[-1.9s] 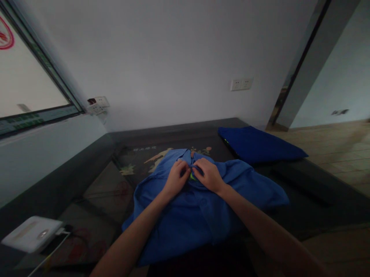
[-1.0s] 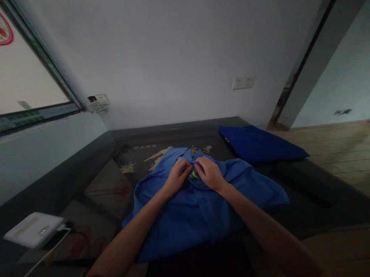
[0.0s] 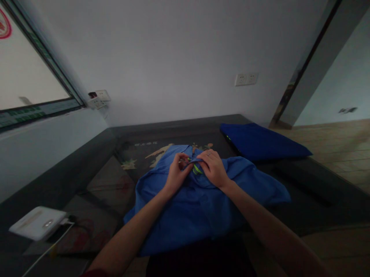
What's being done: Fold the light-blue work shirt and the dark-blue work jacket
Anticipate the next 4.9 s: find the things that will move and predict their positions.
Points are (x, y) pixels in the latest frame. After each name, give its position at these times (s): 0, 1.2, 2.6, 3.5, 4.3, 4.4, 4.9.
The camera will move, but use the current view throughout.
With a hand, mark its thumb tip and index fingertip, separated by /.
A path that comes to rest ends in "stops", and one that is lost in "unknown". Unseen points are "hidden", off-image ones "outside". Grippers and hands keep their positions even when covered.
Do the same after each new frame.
left hand: (193, 165)/(189, 160) (177, 157)/(176, 162) (194, 165)/(193, 165) (193, 165)/(193, 167) stops
right hand: (199, 160)/(194, 160) (209, 151)/(212, 148) (199, 162)/(202, 163) (194, 164)/(195, 164) (197, 161)/(198, 163) (197, 160)/(198, 163) (195, 167)/(197, 165)

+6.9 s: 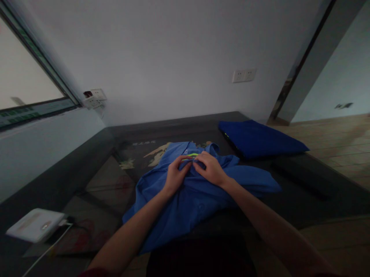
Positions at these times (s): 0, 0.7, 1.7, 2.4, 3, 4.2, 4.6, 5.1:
light-blue work shirt: (195, 192) (196, 190) (195, 169) (196, 184) (192, 184) (194, 188) stops
left hand: (191, 164)/(192, 159) (199, 168)/(196, 164) (174, 178)/(174, 182) (171, 185)/(169, 182) (188, 160)/(187, 159) (188, 165)/(191, 167) (191, 164)/(192, 166) (191, 161)/(191, 167)
right hand: (194, 163)/(194, 167) (212, 144)/(213, 149) (218, 119)/(219, 125) (203, 137)/(202, 137) (189, 147)/(182, 147) (195, 157)/(197, 160) (194, 161)/(197, 163) (193, 161)/(195, 164)

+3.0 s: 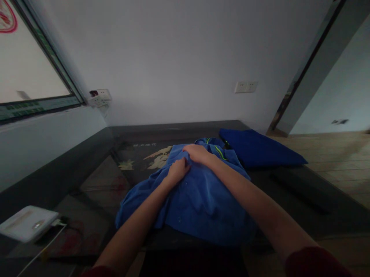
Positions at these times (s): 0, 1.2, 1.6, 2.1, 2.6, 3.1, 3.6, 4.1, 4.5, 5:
left hand: (189, 165)/(187, 164) (190, 171)/(192, 172) (192, 169)/(193, 172) (192, 167)/(192, 172) (193, 168)/(192, 172) (193, 169)/(194, 172) (194, 169)/(195, 172) (192, 170)/(192, 172) (193, 169)/(191, 165) (194, 171)/(195, 166)
right hand: (190, 152)/(183, 152) (197, 163)/(198, 165) (195, 167)/(198, 169) (194, 167)/(196, 170) (196, 165)/(197, 167) (196, 165)/(195, 168) (197, 164)/(196, 168) (194, 170)/(192, 171) (199, 162)/(198, 166) (217, 149)/(217, 154)

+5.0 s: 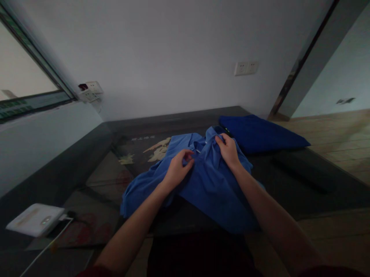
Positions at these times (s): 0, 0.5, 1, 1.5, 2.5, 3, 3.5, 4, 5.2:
left hand: (193, 160)/(194, 156) (199, 167)/(196, 170) (192, 156)/(191, 157) (194, 159)/(193, 161) (194, 159)/(194, 162) (194, 159)/(192, 164) (193, 159)/(192, 163) (194, 159)/(194, 163) (195, 159)/(192, 155)
right hand: (216, 136)/(216, 142) (215, 138)/(213, 141) (197, 154)/(191, 150) (199, 161)/(201, 159) (198, 157)/(197, 159) stops

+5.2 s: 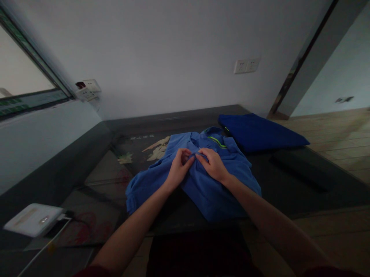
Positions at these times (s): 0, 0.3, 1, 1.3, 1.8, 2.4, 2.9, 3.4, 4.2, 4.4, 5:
left hand: (194, 158)/(192, 154) (196, 159)/(195, 155) (193, 159)/(194, 156) (192, 162)/(194, 156) (197, 161)/(197, 159) (193, 158)/(194, 158) (193, 156)/(193, 156) (194, 156)/(189, 166) (195, 159)/(193, 164) (195, 158)/(194, 163) (195, 157)/(191, 162)
right hand: (197, 155)/(196, 157) (196, 156)/(196, 158) (195, 157)/(196, 160) (194, 158)/(196, 160) (221, 134)/(221, 139) (200, 153)/(199, 148) (197, 158)/(199, 161) (198, 154)/(200, 157) (196, 158)/(196, 161) stops

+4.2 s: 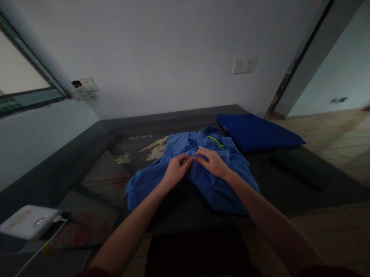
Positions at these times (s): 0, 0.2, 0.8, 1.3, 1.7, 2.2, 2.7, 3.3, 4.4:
light-blue work shirt: (196, 169) (196, 169) (196, 169) (196, 169) (196, 170) (196, 170) (196, 170) (195, 167) (195, 161)
left hand: (193, 158)/(192, 164) (193, 158)/(192, 163) (193, 157)/(190, 162) (193, 158)/(189, 163) (192, 159)/(189, 164) (192, 161)/(192, 163) (192, 161)/(189, 159) (184, 157)/(180, 150) (168, 149)/(165, 144)
right hand: (194, 157)/(195, 161) (194, 157)/(194, 160) (193, 159)/(193, 160) (194, 155)/(196, 159) (193, 157)/(193, 159) (194, 158)/(193, 160) (193, 162)/(192, 162) (218, 135)/(217, 142) (241, 125)/(238, 134)

